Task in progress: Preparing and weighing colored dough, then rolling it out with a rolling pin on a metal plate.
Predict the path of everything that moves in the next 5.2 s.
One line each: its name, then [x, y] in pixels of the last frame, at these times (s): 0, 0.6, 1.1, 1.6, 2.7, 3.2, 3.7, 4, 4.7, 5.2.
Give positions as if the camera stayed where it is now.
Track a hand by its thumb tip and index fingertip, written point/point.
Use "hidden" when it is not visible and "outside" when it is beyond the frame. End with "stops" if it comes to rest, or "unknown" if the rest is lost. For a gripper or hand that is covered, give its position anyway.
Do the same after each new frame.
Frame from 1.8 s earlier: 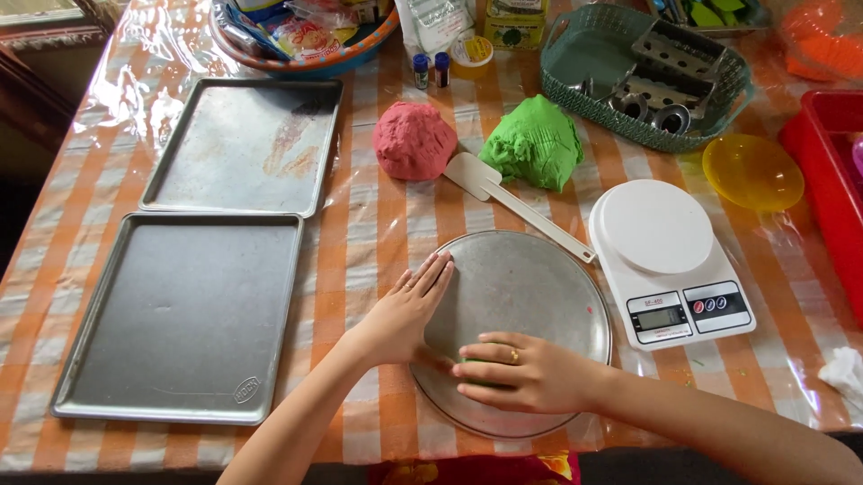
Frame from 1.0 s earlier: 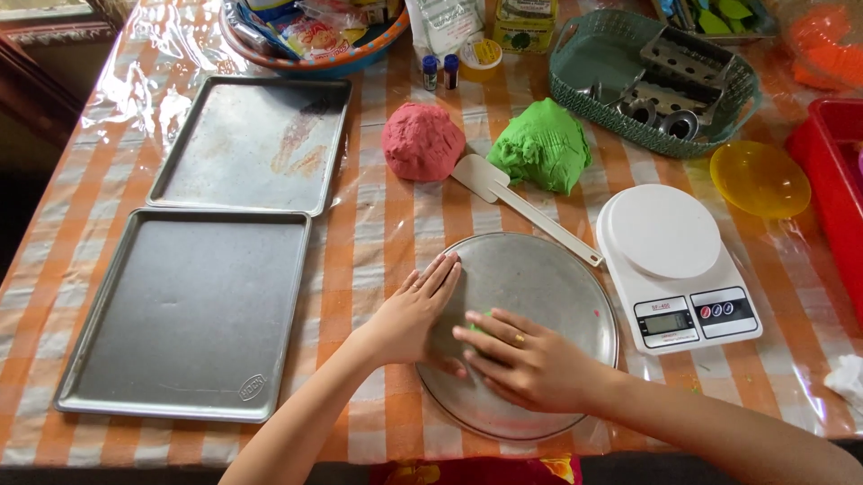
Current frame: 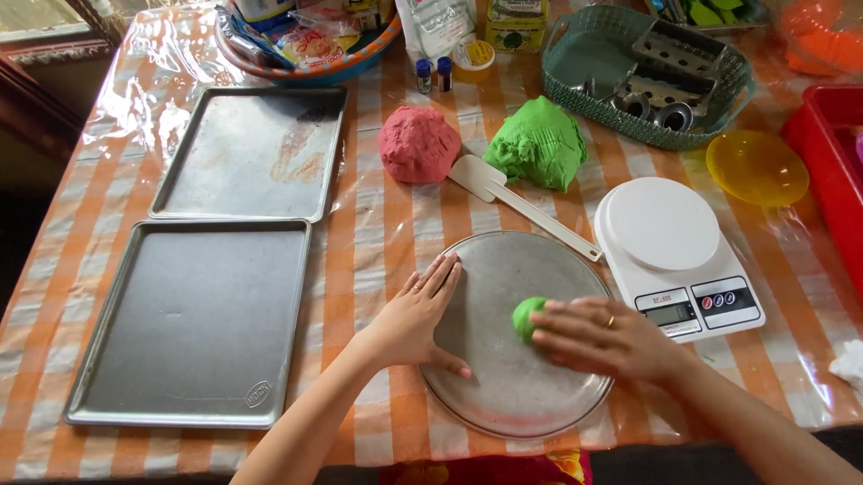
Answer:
small piece of green dough: [533, 319] [530, 301] [529, 289] [505, 316] stops
steel rolling pin: hidden hidden hidden hidden hidden hidden hidden [578, 238] [458, 305] [471, 304]
left hand: [470, 387]/[458, 269] [452, 361]/[457, 269] [470, 387]/[455, 267] [469, 376]/[457, 263] [437, 299]/[406, 221] [422, 276]/[409, 233] [412, 264]/[411, 254] [435, 273]/[438, 256] [451, 301]/[427, 303] [436, 316]/[401, 308]
right hand: [551, 352]/[531, 335] [472, 375]/[450, 331] [514, 297]/[503, 261] [544, 384]/[536, 345] unknown

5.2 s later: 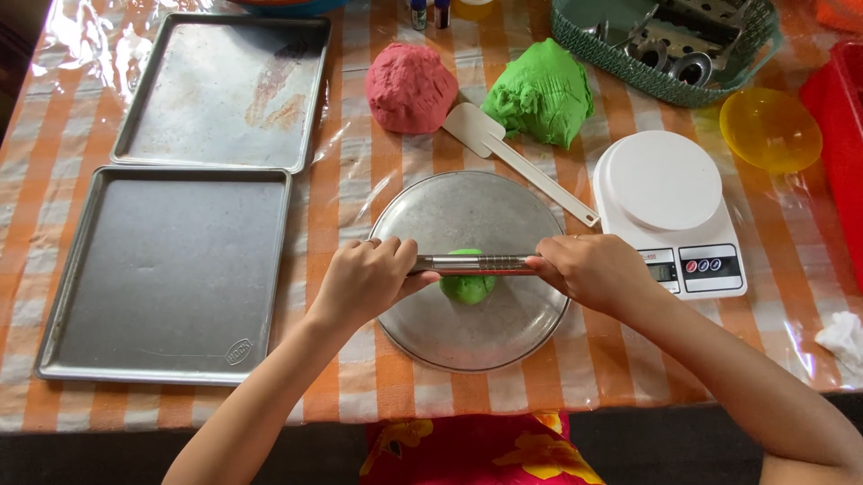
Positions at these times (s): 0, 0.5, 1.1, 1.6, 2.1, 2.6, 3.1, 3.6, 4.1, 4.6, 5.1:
small piece of green dough: [468, 276] [464, 283] [465, 290] [464, 289] [464, 285] [462, 281] [460, 280] [460, 264] [459, 261] stops
steel rolling pin: [472, 264] [484, 283] [494, 304] [487, 293] [487, 281] [487, 273] [485, 271] [480, 254] [481, 244] [479, 235] [477, 226]
left hand: [436, 276]/[399, 267] [430, 322]/[406, 273] [449, 379]/[403, 292] [456, 348]/[405, 282] [442, 280]/[401, 281] [424, 261]/[401, 283] [418, 257]/[404, 265] [414, 232]/[407, 219] [410, 220]/[407, 196] [402, 200]/[398, 195] [392, 177]/[389, 179]
right hand: [529, 266]/[555, 265] [525, 292]/[535, 269] [539, 325]/[525, 298] [525, 284]/[535, 283] [523, 244]/[548, 271] [528, 278]/[547, 262] [533, 254]/[557, 278] [533, 227]/[523, 205] [530, 211]/[526, 199] [531, 188]/[531, 198] [529, 175]/[548, 190]

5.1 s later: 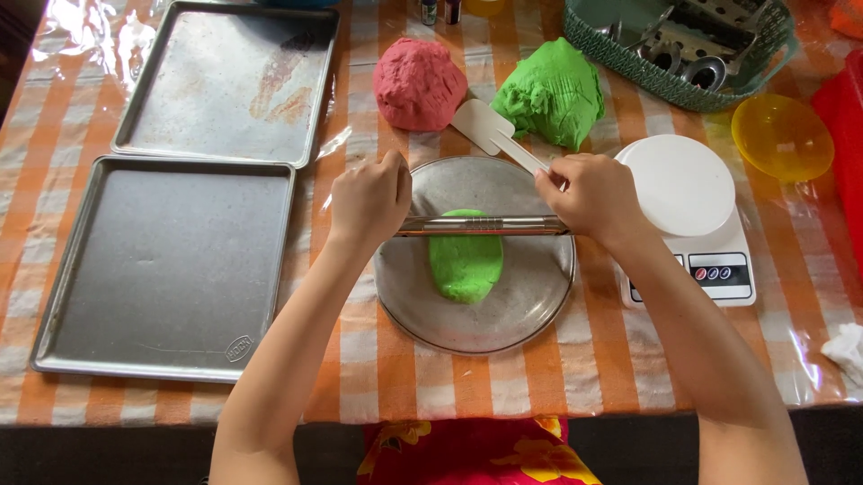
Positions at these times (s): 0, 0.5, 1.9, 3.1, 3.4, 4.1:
small piece of green dough: [465, 256] [466, 255] [466, 260] [466, 273] stops
steel rolling pin: [484, 225] [483, 217] [485, 269] [486, 299] stops
left hand: [399, 173]/[395, 175] [399, 153]/[394, 158] [441, 326]/[428, 261] [413, 310]/[418, 297] [404, 305]/[418, 297] [394, 301]/[419, 285]
right hand: [538, 175]/[556, 191] [543, 158]/[564, 175] [539, 302]/[535, 259] [558, 309]/[552, 286] [565, 311]/[552, 291] [566, 314]/[550, 286]

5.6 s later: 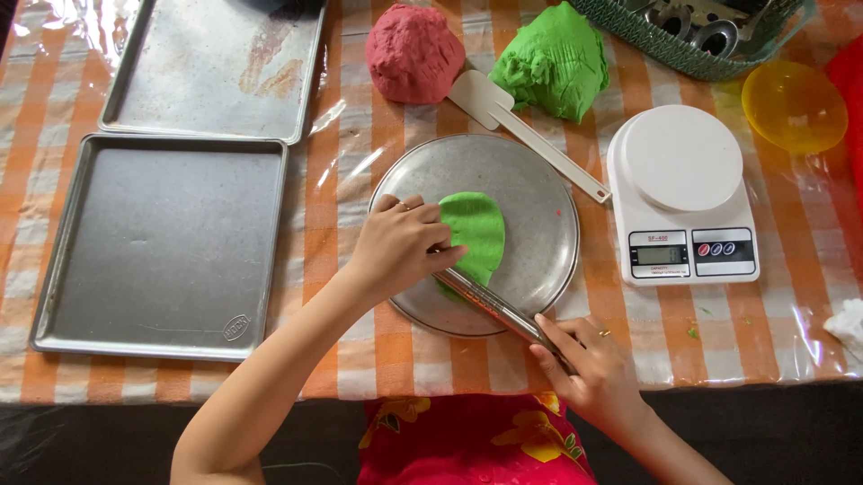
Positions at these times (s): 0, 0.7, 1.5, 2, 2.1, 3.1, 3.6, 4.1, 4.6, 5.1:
small piece of green dough: [468, 242] [472, 242] [468, 255] [463, 244] [465, 245] [448, 257] [445, 253] [449, 250] stops
steel rolling pin: [485, 300] [493, 293] [502, 295] [508, 301] [513, 301] [485, 297] [488, 297] [512, 301] [584, 279] [479, 252]
left hand: [466, 248]/[434, 252] [470, 213]/[451, 223] [542, 206]/[521, 207] [573, 202]/[550, 208] [582, 205]/[562, 208] [520, 173]/[504, 184] [539, 191]/[519, 198] [581, 199]/[562, 204] [539, 188]/[509, 191] [400, 232]/[375, 244]
right hand: [534, 351]/[539, 318] [537, 358]/[539, 318] [502, 410]/[507, 354] [489, 426]/[491, 414] [490, 426]/[499, 416] [476, 428]/[478, 436] [481, 432]/[482, 439] [502, 416]/[500, 404] [646, 365]/[643, 355] [563, 236]/[564, 232]

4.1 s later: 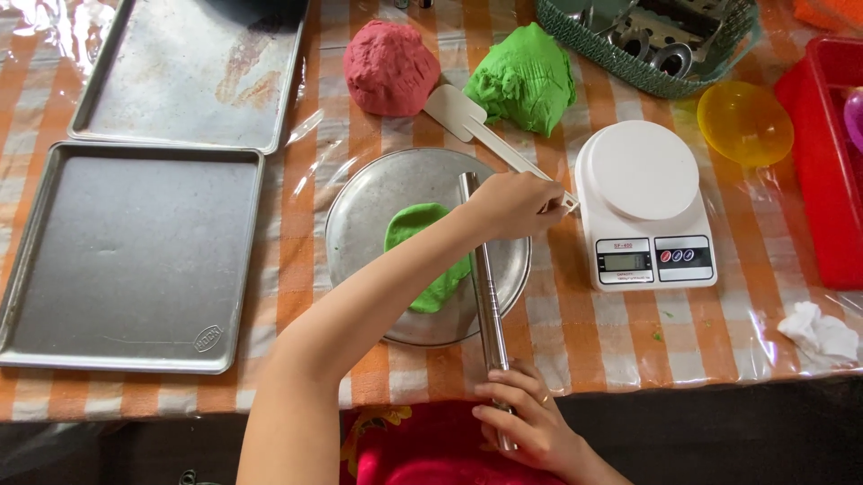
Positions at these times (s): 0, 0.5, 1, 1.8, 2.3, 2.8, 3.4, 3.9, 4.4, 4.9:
small piece of green dough: [426, 257] [430, 259] [430, 259] [429, 257] [428, 256] [426, 256] [428, 255] [426, 254] [424, 252] [456, 275]
steel rolling pin: [488, 307] [556, 284] [456, 259] [451, 226] [448, 214] [441, 210] [443, 199] [443, 191] [442, 185] [444, 162]
left hand: [553, 208]/[536, 213] [513, 197]/[484, 200] [378, 240]/[354, 252] [373, 202]/[360, 202] [371, 183]/[372, 170] [372, 161]/[365, 159] [391, 179]/[382, 182] [381, 159]/[376, 161] [378, 147]/[375, 147] [371, 167]/[377, 146]
right hand: [479, 421]/[477, 409] [615, 366]/[612, 356] [536, 243]/[537, 239] [507, 191]/[507, 194] [490, 184]/[526, 207] [489, 195]/[506, 196] [489, 167]/[513, 191] [490, 158]/[512, 173] [494, 145]/[513, 157] [482, 182]/[502, 164]

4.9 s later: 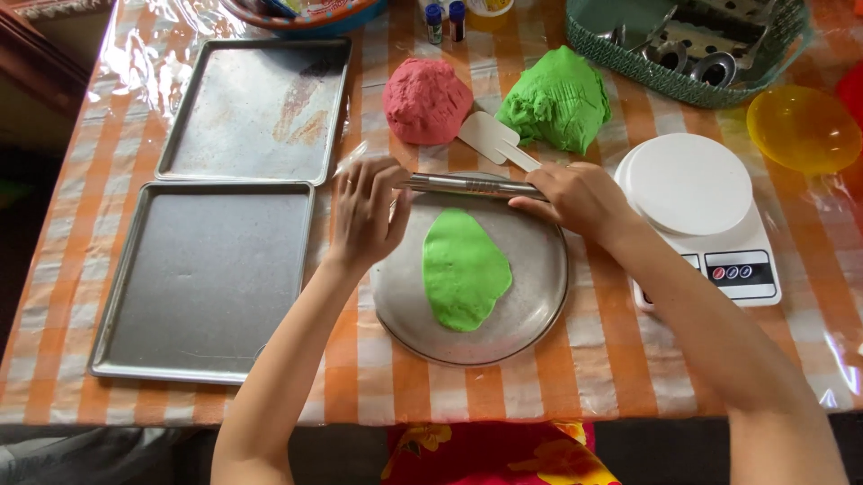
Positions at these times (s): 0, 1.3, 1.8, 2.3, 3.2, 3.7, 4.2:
steel rolling pin: [475, 186] outside hidden hidden hidden hidden hidden
round metal plate: [469, 268] [458, 304] [457, 310] [459, 286] [456, 273] [465, 281] [465, 281]
perforated metal mold: [705, 40] [705, 40] [705, 40] [705, 40] [705, 40] [694, 41] [708, 10]
left hand: [406, 193]/[411, 175] [403, 308]/[393, 267] [412, 415]/[394, 292] [439, 393]/[395, 284] [495, 395]/[424, 317] [432, 276]/[399, 225] [425, 275]/[391, 225]
right hand: [514, 202]/[533, 185] outside unknown

